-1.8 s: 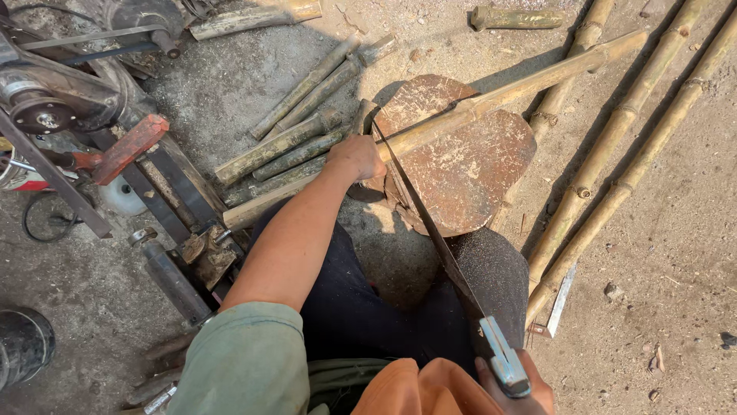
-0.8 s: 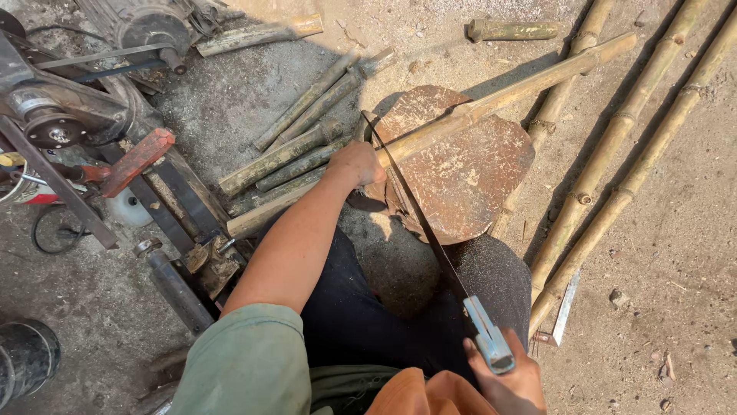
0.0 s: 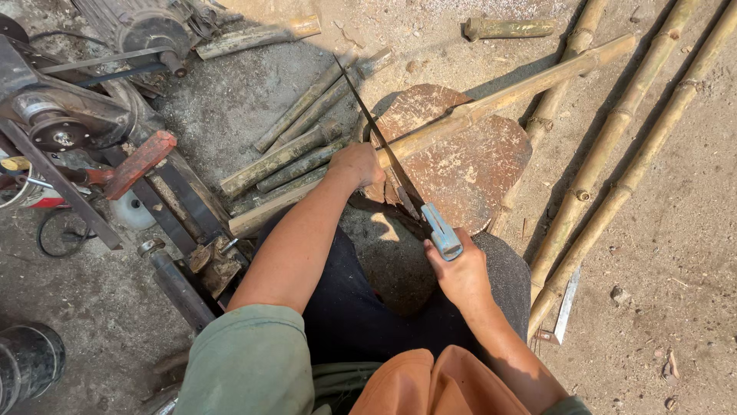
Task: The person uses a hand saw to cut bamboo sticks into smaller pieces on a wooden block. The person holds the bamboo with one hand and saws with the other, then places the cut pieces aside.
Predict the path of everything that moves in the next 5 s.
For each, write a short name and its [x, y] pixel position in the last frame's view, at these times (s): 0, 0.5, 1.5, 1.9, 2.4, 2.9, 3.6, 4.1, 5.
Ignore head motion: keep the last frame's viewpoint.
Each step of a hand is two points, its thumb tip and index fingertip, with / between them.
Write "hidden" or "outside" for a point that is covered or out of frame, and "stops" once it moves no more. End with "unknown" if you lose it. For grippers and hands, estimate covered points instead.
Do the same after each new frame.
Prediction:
hand saw with blue handle: [408, 182] [415, 207] [445, 256] [443, 262] [435, 249] [426, 219] [456, 287] [455, 279] [409, 192]
right hand: [428, 246]/[442, 248] [433, 243]/[447, 242] [460, 309]/[473, 301] [461, 332]/[477, 318] [451, 318]/[468, 304] [441, 277]/[454, 274] [467, 339]/[480, 323] [473, 355]/[488, 334] [429, 258]/[444, 259]

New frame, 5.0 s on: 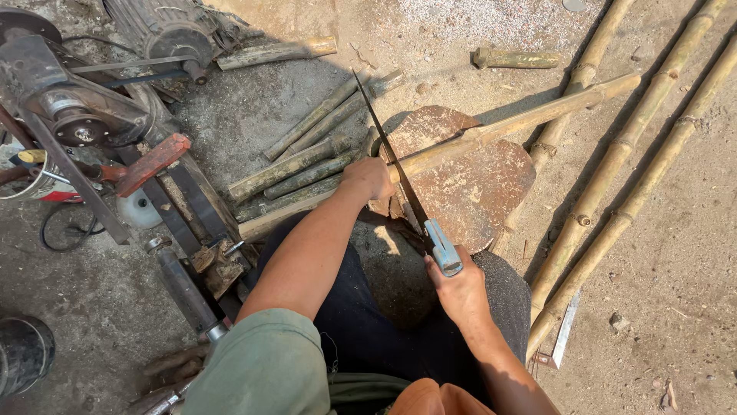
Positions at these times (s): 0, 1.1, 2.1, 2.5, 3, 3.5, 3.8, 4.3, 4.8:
hand saw with blue handle: [415, 198] [427, 207] [412, 195] [442, 253] [453, 275] [461, 302] [413, 196] [401, 179] [398, 179]
long bamboo stick: [443, 151] [452, 134] [442, 150] [443, 149] [447, 154] [440, 152] [445, 151] [435, 129] [426, 129]
left hand: [386, 192]/[374, 187] [387, 186]/[376, 185] [381, 194]/[373, 188] [384, 192]/[375, 188] [387, 195]/[375, 188] [386, 194]/[372, 196] [387, 190]/[378, 187] [372, 181]/[359, 184] [373, 185]/[363, 183]
right hand: [433, 264]/[447, 265] [445, 287]/[459, 291] [428, 255]/[440, 256] [459, 316]/[474, 313] [465, 334]/[476, 328] [472, 351]/[487, 348] [432, 260]/[444, 255] [423, 241]/[437, 239] [420, 232]/[435, 231]

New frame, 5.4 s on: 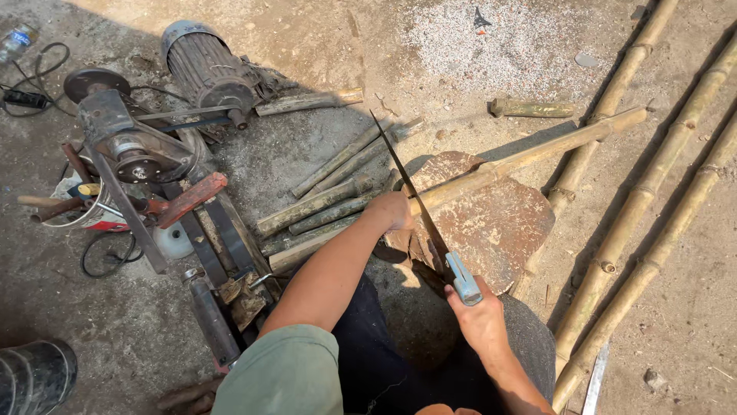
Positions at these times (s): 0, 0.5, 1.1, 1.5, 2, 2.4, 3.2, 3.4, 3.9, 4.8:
hand saw with blue handle: [433, 231] [436, 233] [436, 234] [463, 282] [465, 298] [451, 257] [467, 307] [466, 283] [462, 295] [509, 215]
long bamboo stick: [463, 184] [467, 195] [468, 197] [465, 197] [457, 191] [455, 179] [448, 173] [440, 171] [473, 122] [473, 122]
short bamboo piece: hidden hidden hidden hidden hidden hidden hidden hidden [332, 222] [437, 122]
left hand: [408, 226]/[394, 225] [409, 227]/[396, 230] [411, 228]/[398, 228] [413, 229]/[401, 229] [410, 227]/[395, 229] [405, 210]/[401, 207] [410, 204]/[398, 199] [405, 208]/[396, 208] [403, 213]/[399, 211] [479, 107]/[463, 90]
right hand: [451, 291]/[462, 287] [450, 292]/[462, 292] [452, 303]/[463, 303] [477, 355]/[492, 354] [483, 379]/[496, 375] [466, 322]/[480, 319] [481, 378]/[501, 367] [482, 358]/[497, 358] [475, 369]/[494, 364] [463, 277]/[507, 258]

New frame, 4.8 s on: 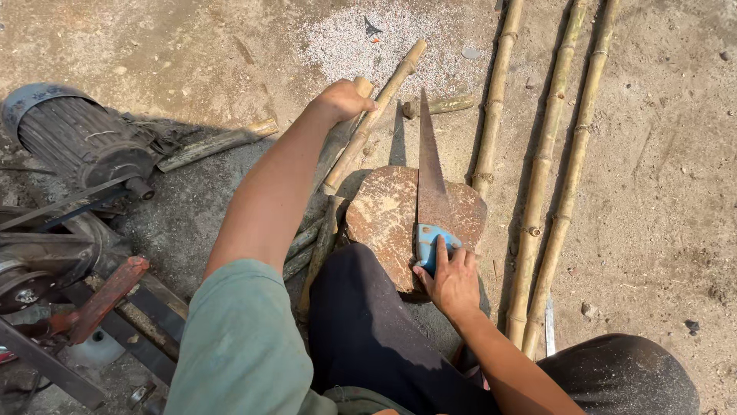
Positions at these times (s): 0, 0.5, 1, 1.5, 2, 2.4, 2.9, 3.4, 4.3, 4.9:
hand saw with blue handle: [433, 198] [436, 188] [430, 191] [462, 182] [499, 194] [502, 186] [448, 205] [458, 201] [438, 203] [448, 204]
long bamboo stick: [374, 116] [394, 83] [385, 99] [372, 150] [368, 193] [397, 190] [403, 185] [399, 177] [370, 172] [376, 173]
short bamboo piece: [340, 133] [370, 109] [346, 126] [340, 135] [336, 174] [379, 211] [354, 214] [340, 202] [330, 176] [324, 185]
left hand: [374, 109]/[353, 96] [361, 155]/[342, 139] [344, 170]/[324, 149] [336, 186]/[325, 168] [344, 229]/[326, 213] [326, 259]/[320, 227] [320, 237]/[324, 195] [351, 213]/[362, 183] [355, 186]/[316, 152] [373, 191]/[336, 157]
right hand: [416, 268]/[445, 236] [413, 260]/[442, 232] [406, 261]/[435, 232] [452, 233]/[477, 207] [511, 254]/[536, 228] [520, 259]/[543, 228] [472, 255]/[482, 229] [504, 223]/[504, 226] [472, 254]/[478, 235] [484, 257]/[491, 249]

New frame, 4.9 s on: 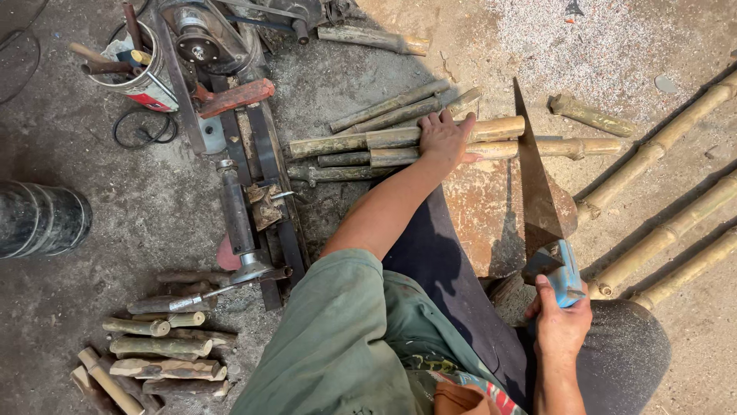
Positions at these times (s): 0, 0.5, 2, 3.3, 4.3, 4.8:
hand saw with blue handle: [542, 213] [546, 212] [520, 207] [468, 201] [481, 246] [477, 204]
long bamboo stick: [495, 150] [503, 164] [452, 167] [467, 161] [439, 171] [438, 172]
short bamboo piece: [444, 134] [453, 138] [427, 133] [406, 147] stops
left hand: [481, 165]/[471, 116] [479, 172]/[480, 128] [424, 138]/[414, 110] [433, 176]/[437, 176] [436, 171]/[438, 175] [440, 179]/[443, 179]
right hand: [540, 278]/[552, 278] [536, 278]/[552, 279] [503, 263]/[523, 254] [468, 259]/[488, 246] [478, 317]/[500, 303] [472, 268]/[490, 260]

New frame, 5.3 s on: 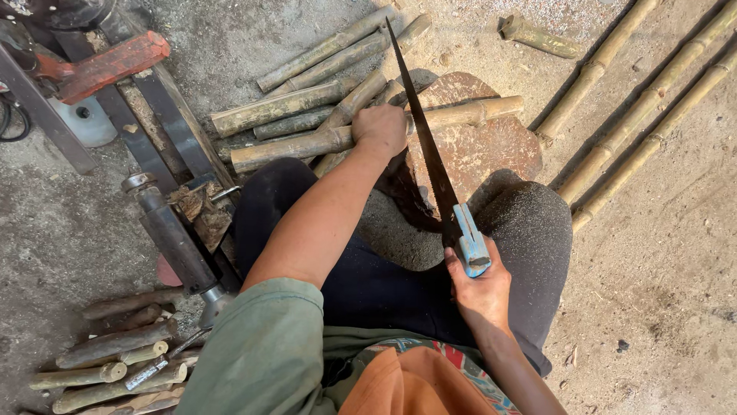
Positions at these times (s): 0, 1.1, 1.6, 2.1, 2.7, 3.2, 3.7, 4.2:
hand saw with blue handle: [443, 179] [455, 235] [452, 225] [492, 157] [512, 158] [505, 174] [510, 209] [515, 202]
long bamboo stick: [382, 129] [378, 141] [380, 139] [421, 141] [444, 151] [426, 151] [434, 144] [434, 147]
left hand: [390, 131]/[392, 132] [388, 141]/[387, 140] [387, 141]/[383, 143] [428, 140]/[429, 125] [444, 148]/[445, 136] [432, 157]/[424, 140] [436, 145]/[434, 136] [436, 148]/[436, 138]
right hand: [447, 253]/[460, 240] [461, 309]/[472, 292] [454, 290]/[467, 283] [486, 228]/[498, 227] [513, 210]/[523, 202] [512, 225]/[523, 217] [526, 263]/[536, 254] [535, 259]/[545, 254]

